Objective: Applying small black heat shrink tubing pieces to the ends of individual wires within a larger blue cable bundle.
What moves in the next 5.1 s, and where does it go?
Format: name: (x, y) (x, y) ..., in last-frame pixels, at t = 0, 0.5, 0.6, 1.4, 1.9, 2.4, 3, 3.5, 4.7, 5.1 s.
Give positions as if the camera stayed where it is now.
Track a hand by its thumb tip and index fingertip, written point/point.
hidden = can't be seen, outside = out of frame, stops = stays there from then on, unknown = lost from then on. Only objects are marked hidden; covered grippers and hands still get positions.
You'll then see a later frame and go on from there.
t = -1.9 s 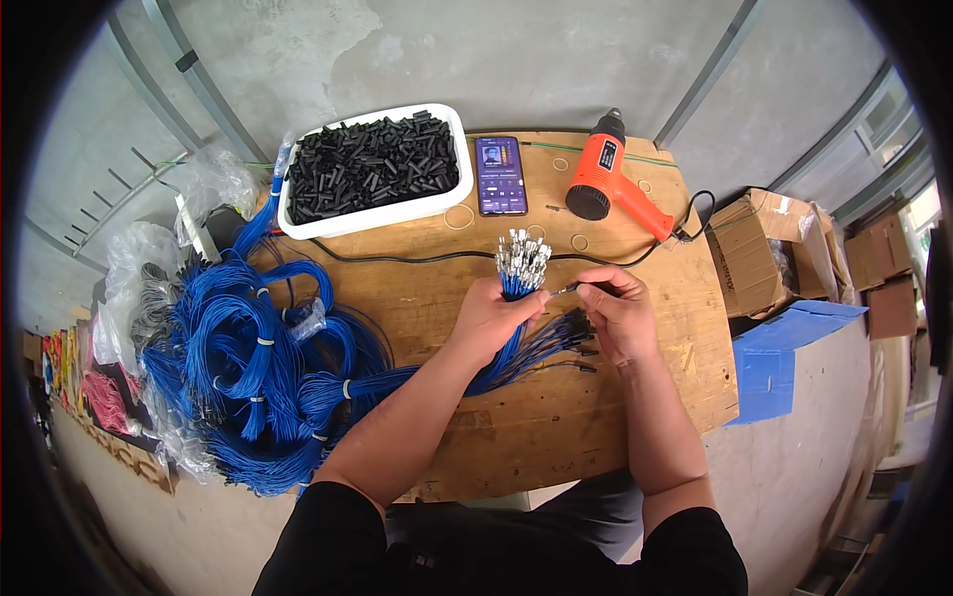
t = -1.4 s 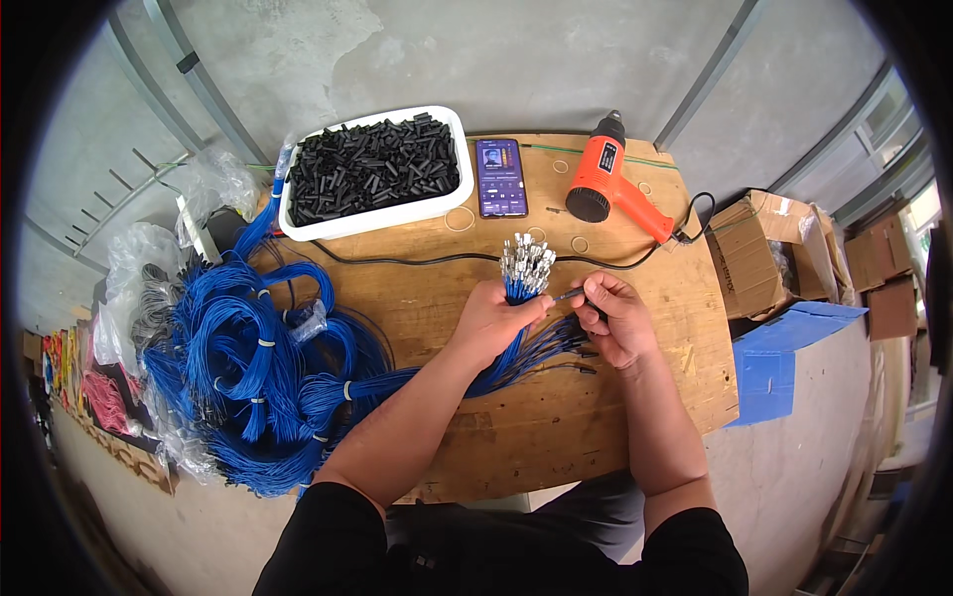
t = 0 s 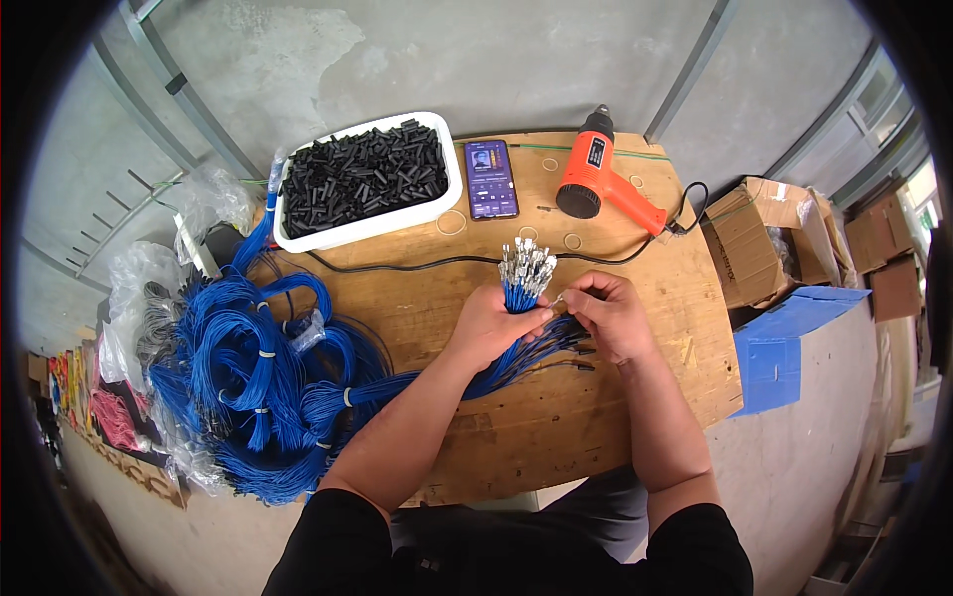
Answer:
small black heat shrink tube: hidden (607, 270) (605, 268) (573, 280) (563, 288) (564, 293) (564, 296) (562, 297) (562, 305) (560, 305)
right hand: (568, 294)/(568, 295) (610, 270)/(601, 256) (611, 267)/(600, 254) (579, 280)/(570, 266) (571, 290)/(569, 279) (572, 290)/(567, 282) (573, 290)/(568, 286) (571, 291)/(567, 288) stops

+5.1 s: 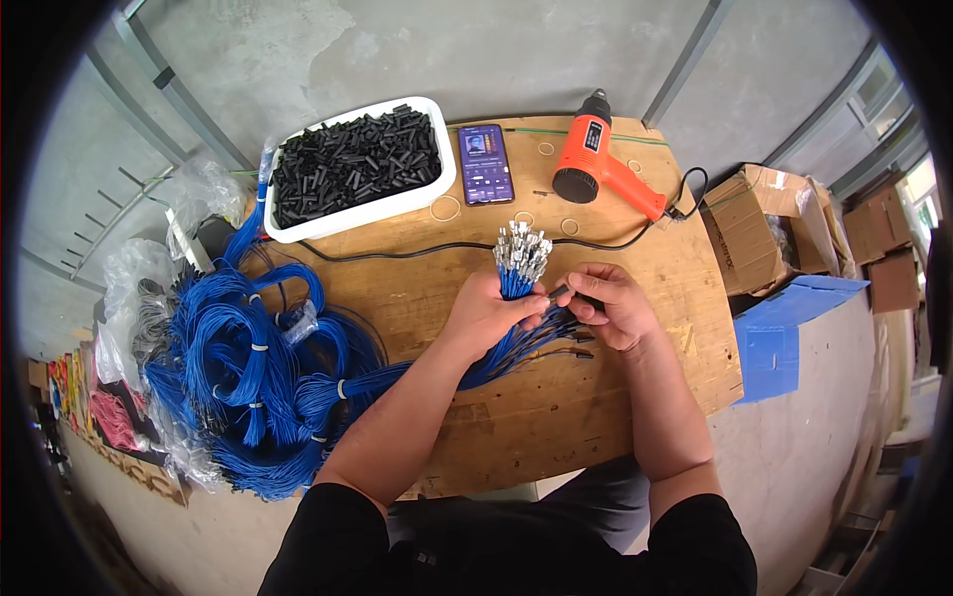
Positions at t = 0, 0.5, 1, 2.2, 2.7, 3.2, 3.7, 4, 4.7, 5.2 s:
small black heat shrink tube: hidden hidden hidden (611, 250) (589, 261) (565, 273) (562, 277) (563, 281) (564, 284) (562, 290)
right hand: (576, 275)/(565, 282) (585, 271)/(580, 277) (564, 284)/(563, 282) (611, 253)/(597, 241) (588, 262)/(574, 256) (573, 277)/(571, 264) (570, 279)/(567, 267) (571, 277)/(565, 266) (577, 272)/(572, 271) (578, 274)/(570, 278)

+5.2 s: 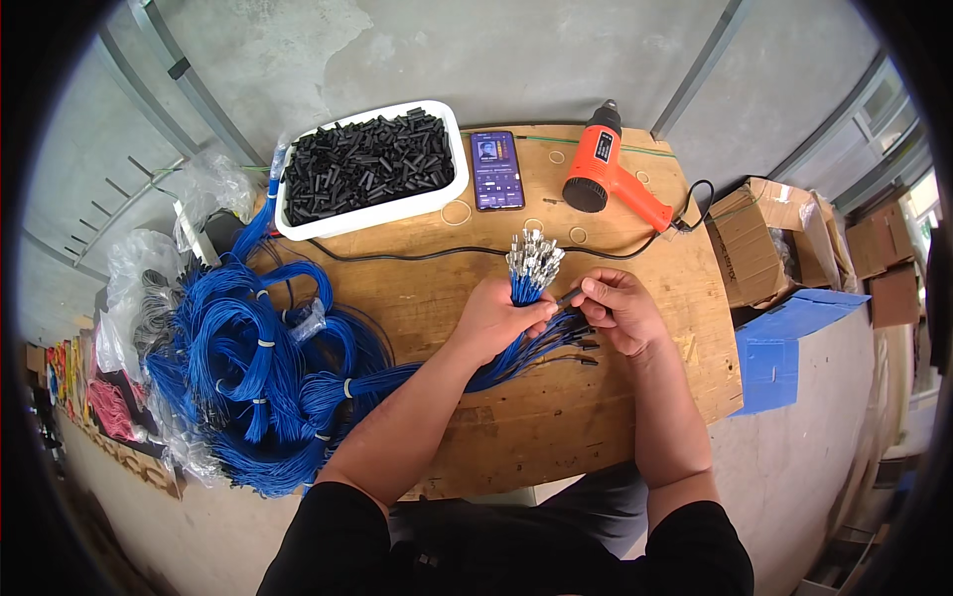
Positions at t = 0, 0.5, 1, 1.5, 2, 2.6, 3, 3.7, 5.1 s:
small black heat shrink tube: hidden hidden hidden hidden hidden hidden hidden (596, 267) (566, 291)
right hand: (585, 281)/(577, 285) (590, 278)/(581, 282) (588, 275)/(582, 266) (572, 290)/(569, 283) (574, 287)/(572, 285) (579, 283)/(569, 284) (609, 265)/(600, 254) (607, 261)/(599, 258) (577, 288)/(573, 280)

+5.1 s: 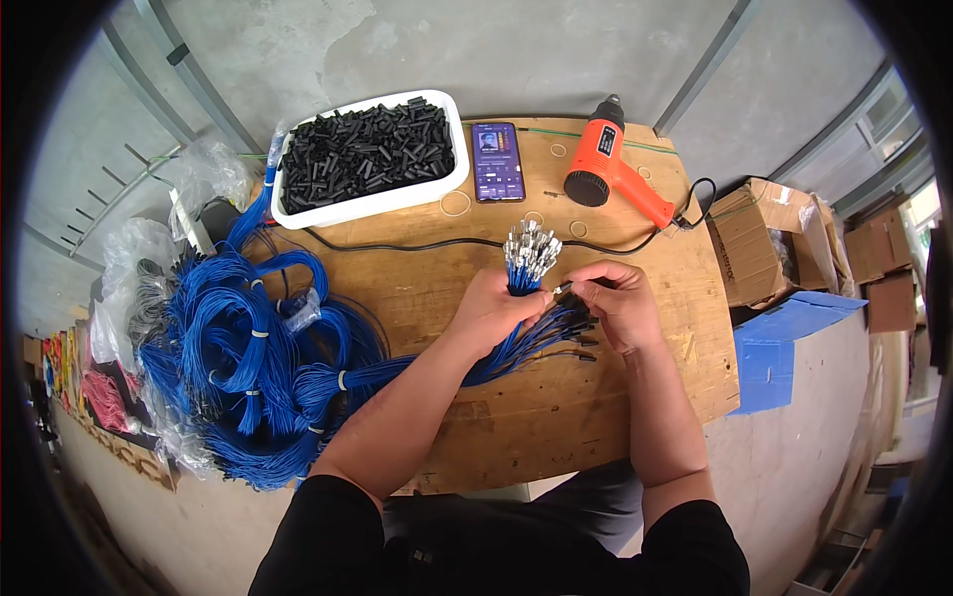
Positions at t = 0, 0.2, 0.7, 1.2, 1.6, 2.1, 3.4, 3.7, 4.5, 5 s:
right hand: (576, 283)/(573, 274) (576, 284)/(573, 275) (590, 269)/(582, 264) (587, 273)/(575, 276) (581, 276)/(570, 280) (580, 269)/(572, 266) (557, 288)/(557, 286) (561, 285)/(561, 278) (573, 274)/(572, 279) (568, 281)/(574, 288)

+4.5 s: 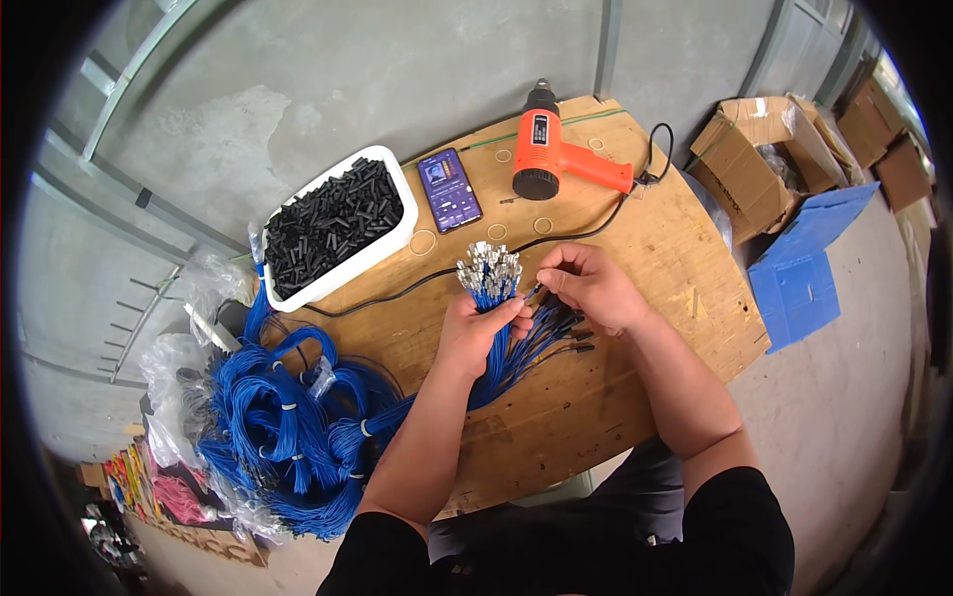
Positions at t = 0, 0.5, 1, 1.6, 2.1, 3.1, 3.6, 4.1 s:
small black heat shrink tube: hidden hidden hidden (574, 252) (547, 266) (536, 278) stops
right hand: (542, 274)/(544, 278) (541, 281)/(549, 286) (540, 283)/(546, 288) (573, 250)/(567, 240) (554, 262)/(551, 260) (545, 279)/(541, 270) stops

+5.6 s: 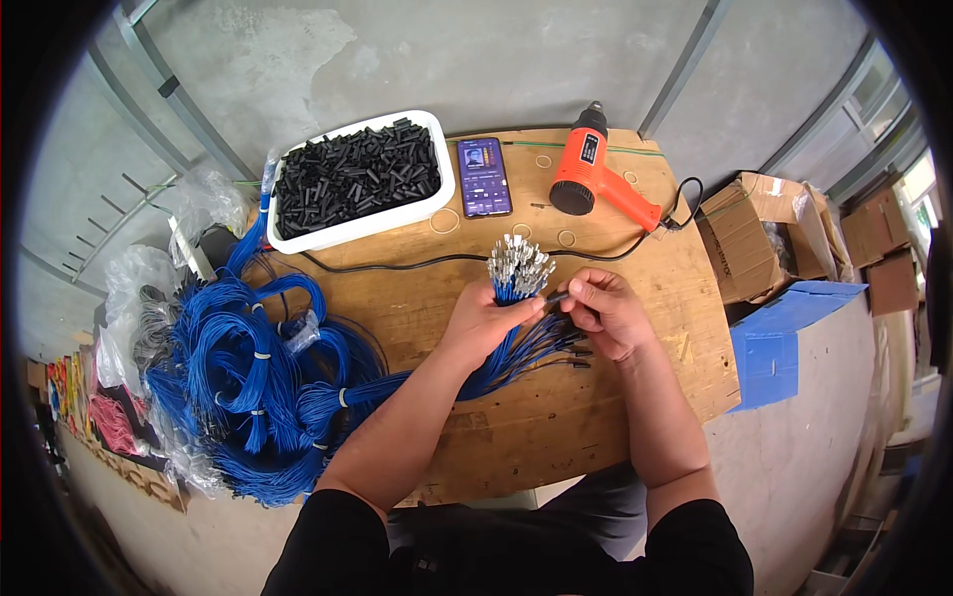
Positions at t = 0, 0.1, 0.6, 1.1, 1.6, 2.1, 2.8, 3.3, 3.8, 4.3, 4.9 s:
small black heat shrink tube: hidden hidden hidden hidden hidden (585, 277) (558, 283) (556, 285) (558, 288) stops
right hand: (575, 278)/(568, 283) (586, 273)/(579, 275) (559, 291)/(558, 288) (566, 288)/(566, 291) (594, 264)/(587, 258) (593, 259)/(576, 271) (566, 285)/(562, 274) (566, 285)/(561, 276) (567, 283)/(563, 274) (565, 284)/(562, 282) (576, 277)/(569, 283)

